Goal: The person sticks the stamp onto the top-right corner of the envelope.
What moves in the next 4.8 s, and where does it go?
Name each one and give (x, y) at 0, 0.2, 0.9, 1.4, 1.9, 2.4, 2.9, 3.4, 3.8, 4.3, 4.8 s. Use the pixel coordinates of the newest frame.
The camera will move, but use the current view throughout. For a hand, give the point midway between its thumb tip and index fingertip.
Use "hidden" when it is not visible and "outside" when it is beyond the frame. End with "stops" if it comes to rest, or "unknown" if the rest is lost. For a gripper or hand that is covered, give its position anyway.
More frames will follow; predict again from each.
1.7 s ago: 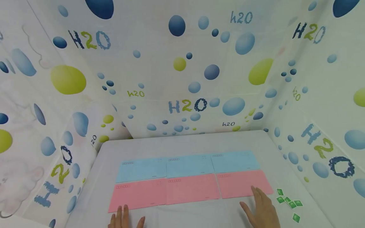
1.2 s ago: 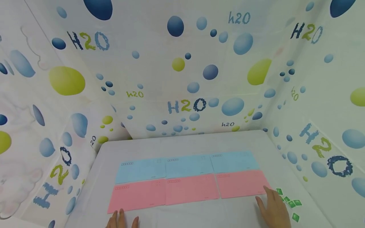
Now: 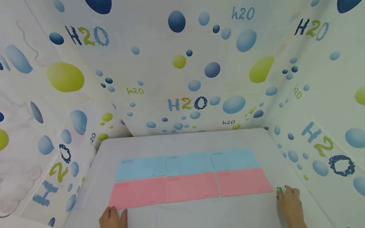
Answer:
green postage stamp: (279, 189) (279, 189) (278, 188) (279, 188) (279, 184) (269, 175) (258, 169) (236, 166) (217, 164) (194, 165) (176, 168)
right hand: (278, 191) (279, 192) (276, 193) (277, 192) (278, 185) (269, 175) (257, 169) (233, 167) (212, 164) (189, 165) (171, 168)

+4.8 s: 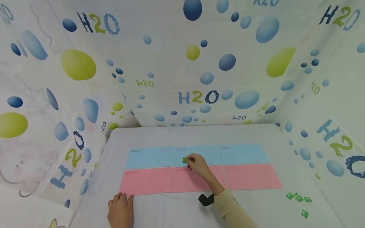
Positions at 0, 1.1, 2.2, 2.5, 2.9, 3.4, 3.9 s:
green postage stamp: (185, 160) (163, 167) (161, 172) stops
left hand: (123, 197) (123, 197) (123, 197) (123, 197) (123, 197) (123, 193) (126, 180)
right hand: (180, 160) (159, 168) (158, 171) (159, 169) (166, 163) (181, 165) (204, 170)

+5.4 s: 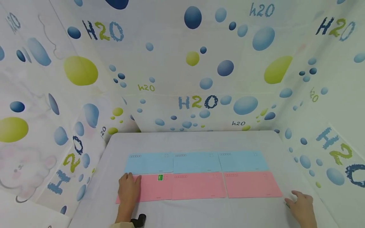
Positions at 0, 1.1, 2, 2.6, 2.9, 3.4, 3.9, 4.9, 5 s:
green postage stamp: hidden (290, 204) (289, 202) (280, 187) (271, 178) (259, 170) (241, 165) (195, 159) (192, 158)
right hand: (286, 198) (292, 206) (287, 204) (280, 186) (272, 178) (258, 170) (239, 165) (192, 158) (188, 158)

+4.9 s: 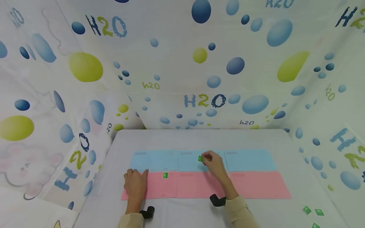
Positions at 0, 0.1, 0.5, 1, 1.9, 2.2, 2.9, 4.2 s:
green postage stamp: (201, 158) (197, 158) (183, 157) (172, 156) (167, 154) stops
right hand: (197, 157) (193, 157) (180, 155) (169, 154) (165, 152) (164, 152) (163, 154) (175, 147)

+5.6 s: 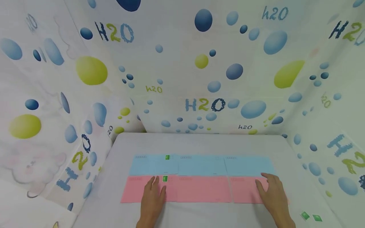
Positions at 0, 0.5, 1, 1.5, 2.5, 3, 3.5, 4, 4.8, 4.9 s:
green postage stamp: (305, 216) hidden hidden hidden hidden hidden hidden hidden (251, 184) (249, 182)
left hand: (157, 182) (171, 188) (175, 194) stops
right hand: (254, 178) (284, 190) (289, 206) (291, 209) (292, 213) (291, 216) (289, 208) (271, 199) (248, 182) (246, 180)

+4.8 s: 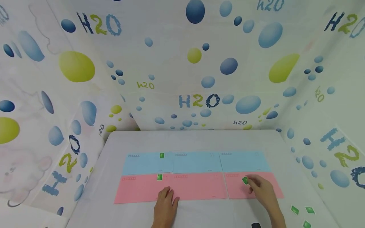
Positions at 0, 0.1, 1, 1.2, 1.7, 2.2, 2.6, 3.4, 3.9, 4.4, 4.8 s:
green postage stamp: (246, 181) (243, 178) (226, 174) (222, 174) (214, 173) (211, 175) stops
left hand: (172, 194) (172, 194) (172, 194) (172, 194) (172, 194) (172, 194) (172, 194) (171, 193) (171, 190) (173, 178) (176, 172)
right hand: (242, 178) (241, 177) (223, 172) (218, 172) (209, 171) (206, 173) (206, 174) (208, 173) (222, 175) (245, 182) (267, 189)

